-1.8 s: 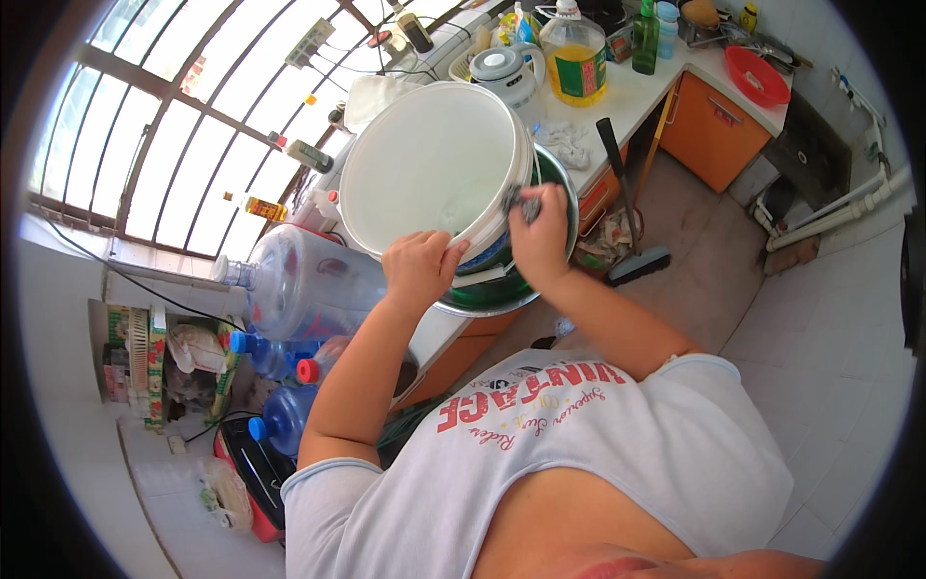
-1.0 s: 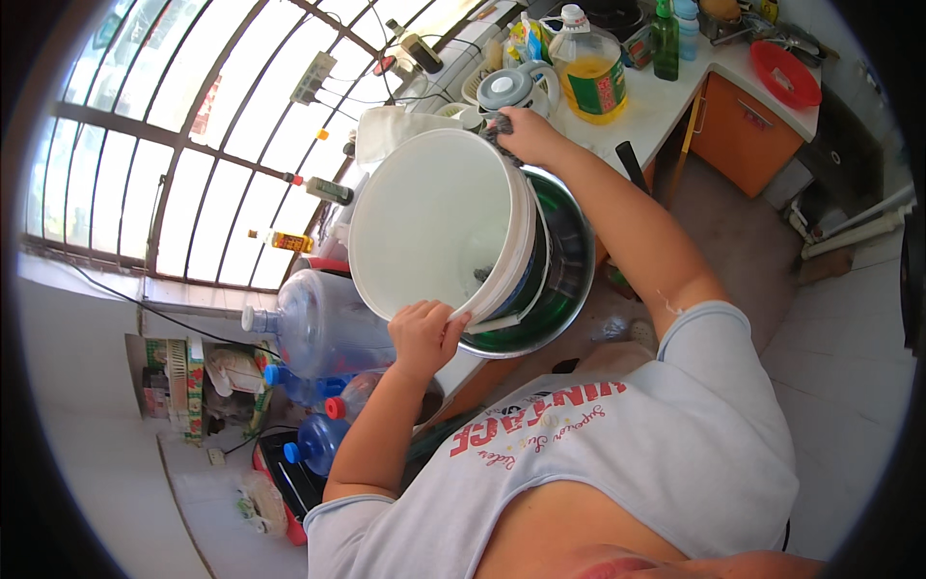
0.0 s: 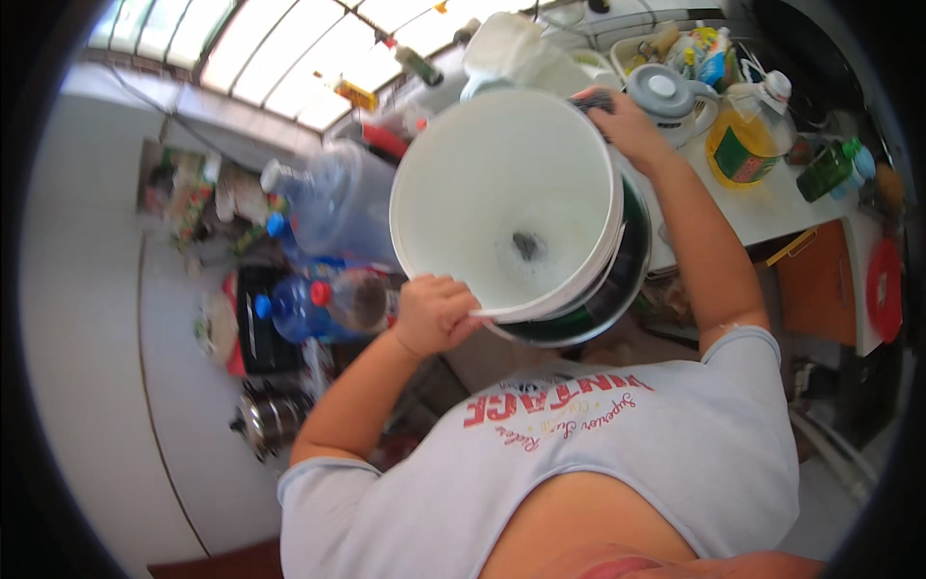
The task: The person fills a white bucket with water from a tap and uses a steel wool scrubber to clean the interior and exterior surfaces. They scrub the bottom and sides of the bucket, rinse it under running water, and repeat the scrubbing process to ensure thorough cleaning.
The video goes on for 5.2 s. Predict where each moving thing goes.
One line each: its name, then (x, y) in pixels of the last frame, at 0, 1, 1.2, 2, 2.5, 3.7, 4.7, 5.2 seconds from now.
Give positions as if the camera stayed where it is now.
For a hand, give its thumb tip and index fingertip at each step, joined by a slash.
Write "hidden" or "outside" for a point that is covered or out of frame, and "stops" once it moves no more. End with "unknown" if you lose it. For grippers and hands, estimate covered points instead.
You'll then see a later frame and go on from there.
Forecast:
white plastic bucket: (509, 211) (466, 216) (464, 213) (474, 207) (472, 206) (483, 210) (510, 207) (522, 212)
steel wool scrubber: (593, 103) (568, 192) (628, 234) hidden hidden (599, 173) (614, 228) (597, 206)
left hand: (488, 319)/(473, 313) (426, 280)/(423, 275) (426, 276)/(422, 278) (432, 279)/(421, 283) (426, 274)/(422, 277) (443, 279)/(432, 286) (443, 287)/(436, 288) (437, 289)/(441, 285)
right hand: (589, 113)/(578, 105) (573, 192)/(564, 192) (615, 247)/(612, 236) (576, 199)/(551, 191) (569, 352)/(571, 348) (616, 196)/(617, 192) (611, 261)/(611, 248) (581, 228)/(608, 206)

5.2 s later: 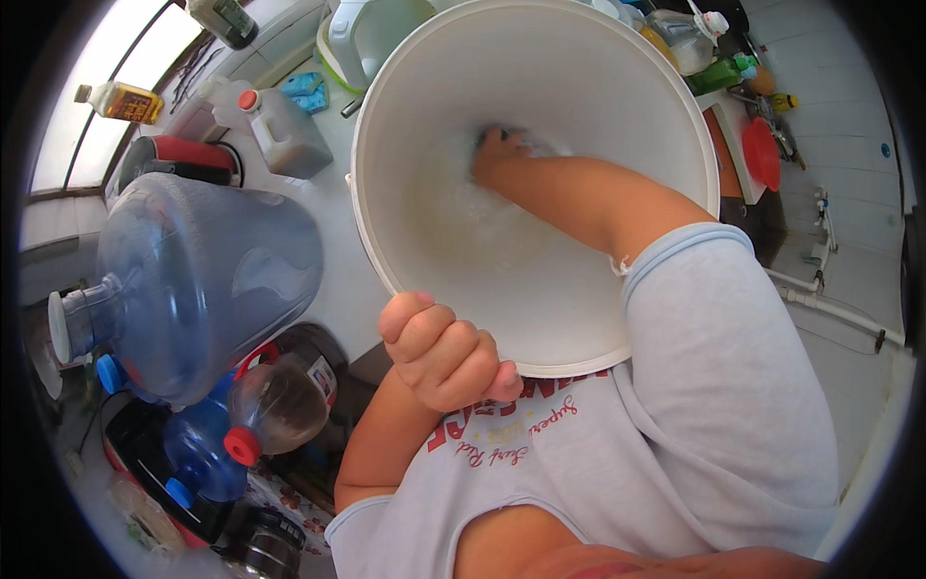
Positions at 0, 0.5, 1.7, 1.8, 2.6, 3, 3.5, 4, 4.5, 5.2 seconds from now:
white plastic bucket: (532, 185) (524, 193) (563, 194) (563, 194) (566, 173) (564, 177) (565, 176) (560, 180) (530, 184) (523, 192)
steel wool scrubber: (492, 142) (412, 206) (499, 153) (487, 173) (469, 169) (465, 170) (480, 161) (512, 195) (457, 169) (504, 209)
left hand: (508, 365)/(479, 347) (501, 352)/(467, 354) (498, 175)/(464, 89) (474, 185)/(442, 106) (474, 194)/(456, 165) (453, 175)/(418, 172) (472, 192)/(461, 162) (516, 232)/(532, 202) (469, 190)/(454, 174) (513, 253)/(519, 226)
right hand: (480, 171)/(505, 138) (397, 194)/(393, 206) (670, 167)/(667, 120) (675, 184)/(669, 150) (679, 223)/(687, 197) (682, 224)/(694, 198) (684, 217)/(697, 197) (685, 222)/(699, 199) (644, 215)/(633, 181) (572, 81)/(560, 73)

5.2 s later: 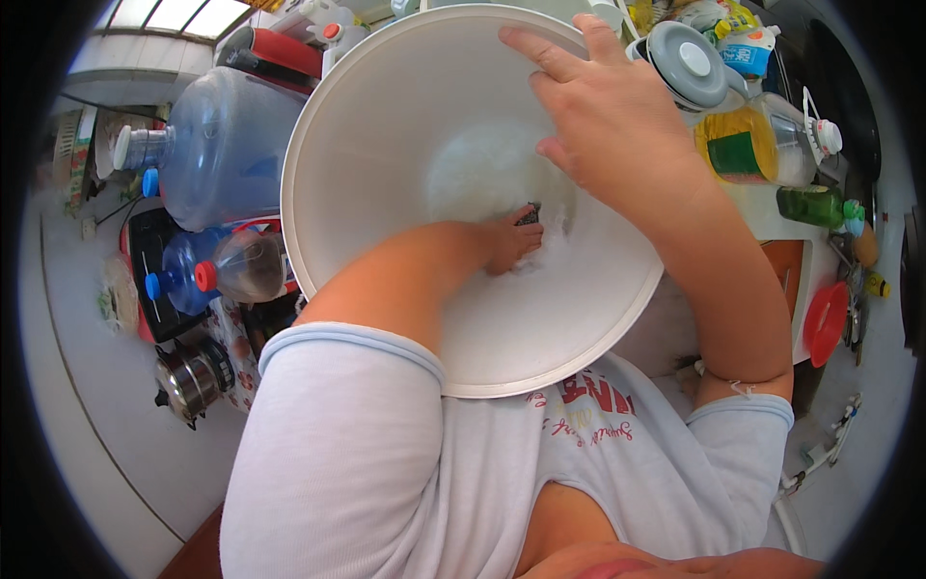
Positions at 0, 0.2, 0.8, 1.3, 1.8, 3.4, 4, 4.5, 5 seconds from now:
steel wool scrubber: (528, 217) (528, 209) (512, 268) (590, 198) (416, 270) (464, 164) (522, 160) (528, 178) (564, 145)
left hand: (512, 260)/(535, 240) (518, 233)/(543, 213) (533, 255)/(525, 237) (604, 173)/(606, 174) (400, 274)/(409, 266) (482, 175)/(471, 164) (506, 111)/(520, 132) (388, 135)/(390, 102) (310, 176)/(309, 153)
right hand: (570, 111)/(563, 99) (571, 108)/(562, 95) (555, 130)/(571, 103) (562, 95)/(564, 93) (565, 89)/(569, 86) (532, 111)/(561, 105) (478, 201)/(454, 102) (543, 170)/(503, 136) (585, 170)/(554, 124)

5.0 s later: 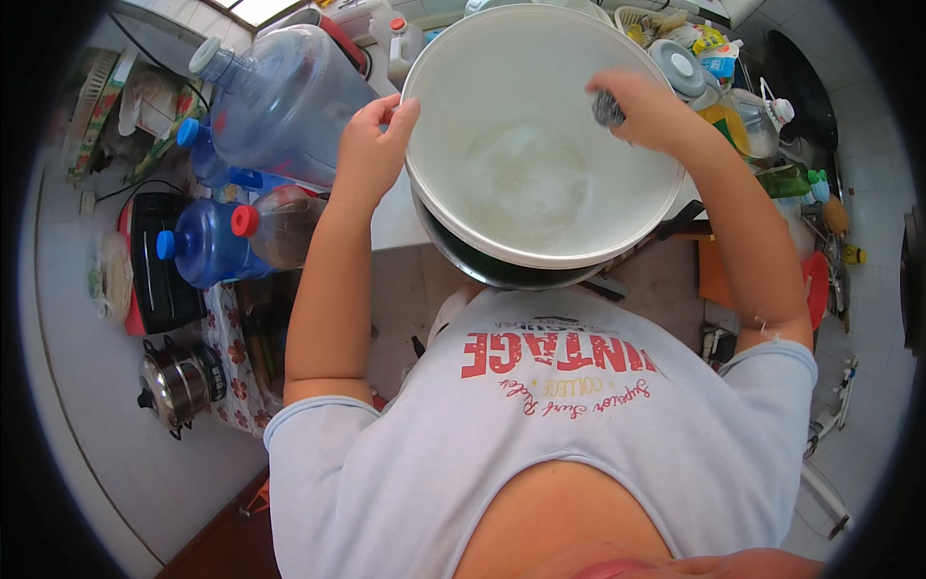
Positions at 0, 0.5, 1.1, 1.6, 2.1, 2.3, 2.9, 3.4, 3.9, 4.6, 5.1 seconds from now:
white plastic bucket: (541, 142) (542, 140) (574, 157) (555, 145) (550, 153) (548, 147) (560, 137) (557, 132) (549, 130) (548, 125) (536, 126)
steel wool scrubber: (608, 109) (689, 125) (705, 139) (695, 132) (647, 248) (610, 258) (675, 144) (659, 87) (653, 89) (646, 68) (662, 108)
left hand: (416, 104)/(401, 96) (410, 128)/(425, 120) (431, 107)/(445, 117) (411, 96)/(425, 109) (542, 240)/(549, 202) (541, 267)/(518, 238) (531, 266)/(513, 237) (521, 263)/(510, 241) (524, 260)/(510, 243) (527, 257)/(515, 240) (536, 256)/(519, 239)
right hand: (623, 126)/(601, 94) (697, 116)/(677, 87) (720, 129)/(691, 95) (694, 136)/(704, 114) (624, 266)/(666, 244) (578, 266)/(632, 249) (663, 151)/(668, 127) (651, 104)/(642, 83) (649, 103)/(638, 83) (645, 82)/(627, 59) (652, 127)/(656, 91)

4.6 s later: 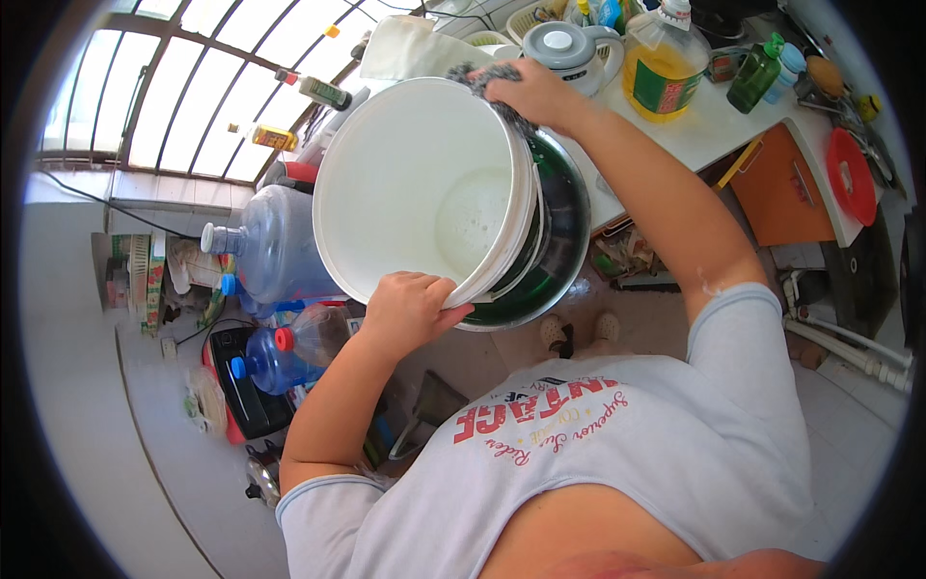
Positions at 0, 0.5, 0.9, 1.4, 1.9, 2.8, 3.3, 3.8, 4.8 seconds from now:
white plastic bucket: (431, 195) (424, 202) (423, 204) (424, 198) (430, 214) (432, 194) (420, 204) stops
steel wool scrubber: (492, 84) (508, 116) (423, 73) (492, 67) (330, 219) (436, 50) (429, 193) (334, 124) (334, 227)
left hand: (465, 310)/(443, 302) (472, 306)/(448, 299) (483, 303)/(459, 297) (489, 296)/(472, 289) (475, 292)/(476, 290) (495, 293)/(472, 278) (394, 167)/(417, 156) (336, 130)/(328, 119) (340, 228)/(342, 240)
right hand: (495, 99)/(476, 88) (507, 140)/(495, 105) (436, 75)/(421, 66) (491, 77)/(481, 56) (340, 199)/(334, 206) (441, 58)/(431, 39) (412, 194)/(423, 145) (480, 136)/(481, 85) (488, 282)/(525, 245)

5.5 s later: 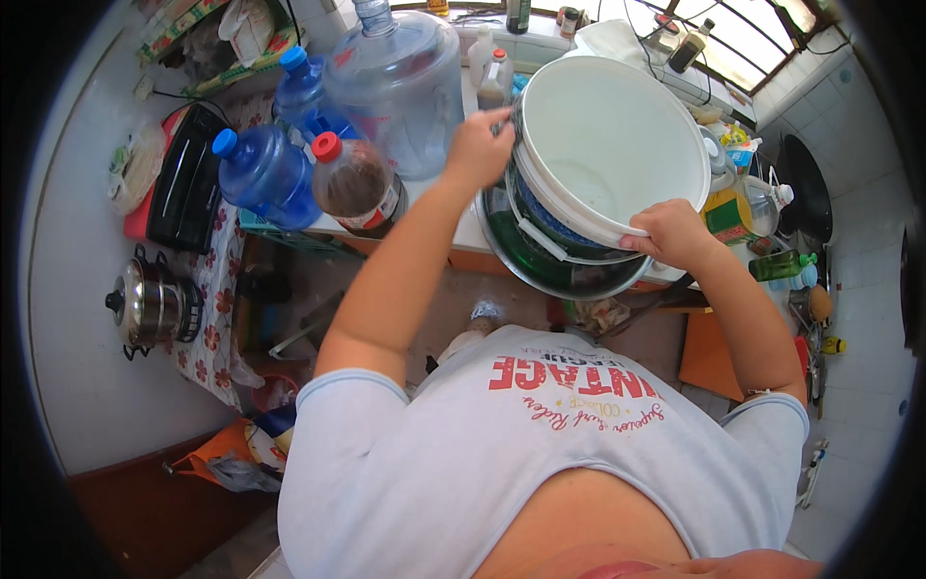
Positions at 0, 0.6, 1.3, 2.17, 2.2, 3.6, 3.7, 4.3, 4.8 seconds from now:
steel wool scrubber: (505, 124) (548, 197) (588, 227) (622, 240) (610, 237) (520, 166) (505, 140) (524, 174) (521, 82)
left hand: (512, 124)/(509, 111) (558, 216)/(549, 187) (576, 251)/(588, 227) (603, 268)/(622, 246) (593, 264)/(613, 241) (519, 181)/(519, 159) (511, 159)/(503, 140) (558, 189)/(520, 167) (516, 85)/(521, 82)
right hand: (623, 244)/(646, 237) (621, 238)/(642, 235) (615, 220)/(632, 230) (637, 205)/(644, 223) (646, 204)/(651, 221) (650, 222)/(661, 225) stops

